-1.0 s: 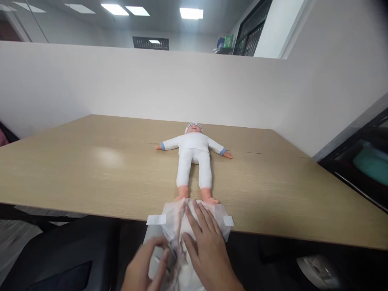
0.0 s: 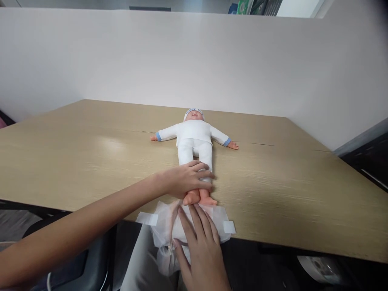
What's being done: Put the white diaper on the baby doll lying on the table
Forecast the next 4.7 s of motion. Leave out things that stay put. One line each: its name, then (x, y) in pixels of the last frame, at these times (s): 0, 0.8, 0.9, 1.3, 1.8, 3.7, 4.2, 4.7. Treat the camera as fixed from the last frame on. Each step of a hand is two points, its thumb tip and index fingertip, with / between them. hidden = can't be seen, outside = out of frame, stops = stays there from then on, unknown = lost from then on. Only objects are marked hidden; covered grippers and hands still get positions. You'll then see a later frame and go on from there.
white disposable diaper: (181, 238) (175, 217) (176, 215) (183, 193) (182, 187) hidden (176, 170) (176, 170)
baby doll in white outfit: (195, 141) (194, 132) (196, 129) (195, 125) (196, 130) (196, 129) (190, 140) (191, 145)
left hand: (195, 192)/(210, 191) (202, 155)/(209, 145) (203, 148)/(210, 136) (197, 137)/(202, 128) (196, 140)/(204, 130) (191, 139)/(197, 130) (191, 169)/(200, 153) (150, 178)/(171, 173)
right hand: (179, 240)/(178, 211) (174, 205)/(175, 183) (174, 197)/(174, 177) (179, 162)/(179, 152) (209, 159)/(207, 153) unknown

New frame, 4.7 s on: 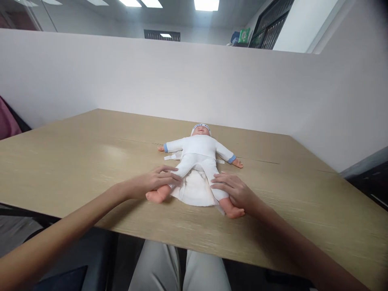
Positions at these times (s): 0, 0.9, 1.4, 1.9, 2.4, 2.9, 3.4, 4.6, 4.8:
white disposable diaper: (196, 186) (197, 179) (199, 153) (196, 147) (195, 147) (194, 150) (197, 154) stops
left hand: (163, 191)/(184, 187) (182, 191)/(184, 188) (194, 138)/(189, 146) (196, 137)/(185, 143) (195, 136)/(185, 145) (193, 137)/(193, 147) (193, 139)/(188, 145) (217, 161)/(215, 157) (218, 161)/(215, 152)
right hand: (224, 187)/(212, 189) (213, 193)/(205, 187) (211, 146)/(212, 153) unknown

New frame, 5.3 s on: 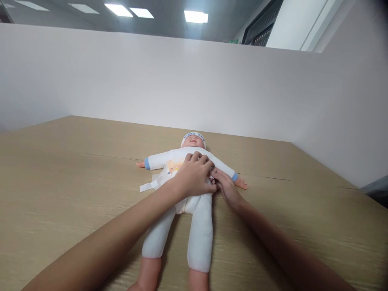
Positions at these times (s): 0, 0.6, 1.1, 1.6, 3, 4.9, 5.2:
left hand: (215, 184)/(211, 173) (214, 183)/(213, 168) (213, 183)/(212, 169) (215, 184)/(213, 167) (154, 178)/(153, 175) (176, 152)/(176, 172) (172, 165)/(173, 163)
right hand: (210, 171)/(214, 180) (209, 171)/(209, 178) (208, 172)/(208, 177) (218, 189)/(212, 176) (212, 196)/(208, 173) (175, 159)/(182, 171) (179, 165)/(187, 170)

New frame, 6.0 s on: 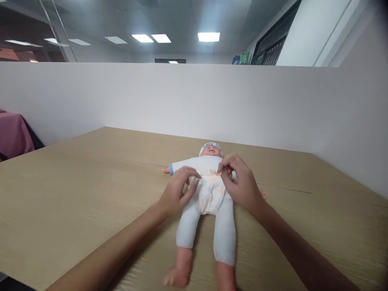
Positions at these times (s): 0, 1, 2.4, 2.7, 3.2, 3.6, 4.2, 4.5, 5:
left hand: (196, 183)/(200, 181) (206, 207)/(196, 212) (203, 208)/(193, 199) (205, 210)/(196, 195) (208, 210)/(203, 211) (210, 207)/(203, 206) (209, 206)/(205, 207) (208, 204)/(204, 205) (203, 200)/(198, 203)
right hand: (226, 171)/(220, 174) (218, 223)/(215, 213) (221, 219)/(219, 208) (214, 222)/(213, 212) (212, 227)/(214, 207) (214, 219)/(219, 204) (218, 224)/(217, 212) (220, 214)/(227, 206) (223, 208)/(228, 209)

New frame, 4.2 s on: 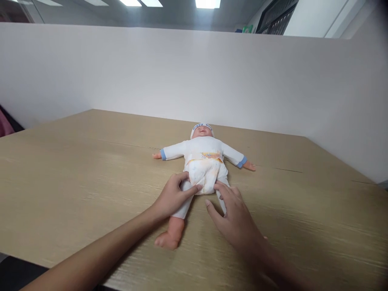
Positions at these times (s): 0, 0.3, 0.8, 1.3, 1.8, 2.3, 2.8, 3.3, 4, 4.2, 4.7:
left hand: (203, 185)/(198, 187) (202, 184)/(198, 185) (197, 180)/(192, 183) (202, 185)/(194, 191) (202, 183)/(201, 187) (202, 183)/(200, 185) (202, 183)/(201, 184) (203, 185)/(198, 187) (205, 180)/(204, 183) (205, 181)/(204, 181) (202, 179)/(201, 179)
right hand: (210, 201)/(210, 191) (213, 193)/(219, 185) (216, 186)/(221, 188) (218, 187)/(218, 189) (218, 187)/(219, 191) (213, 190)/(218, 196) (212, 189)/(216, 198) (208, 191)/(211, 196) (210, 187)/(207, 183) (210, 187)/(207, 182) (214, 188)/(216, 190)

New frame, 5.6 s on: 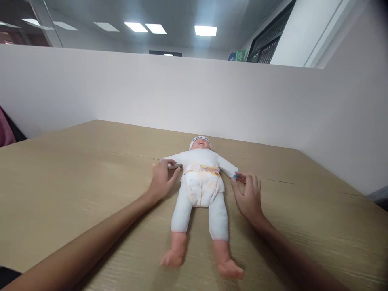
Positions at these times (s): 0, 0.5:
right hand: (234, 179)/(236, 174) (222, 170)/(225, 167)

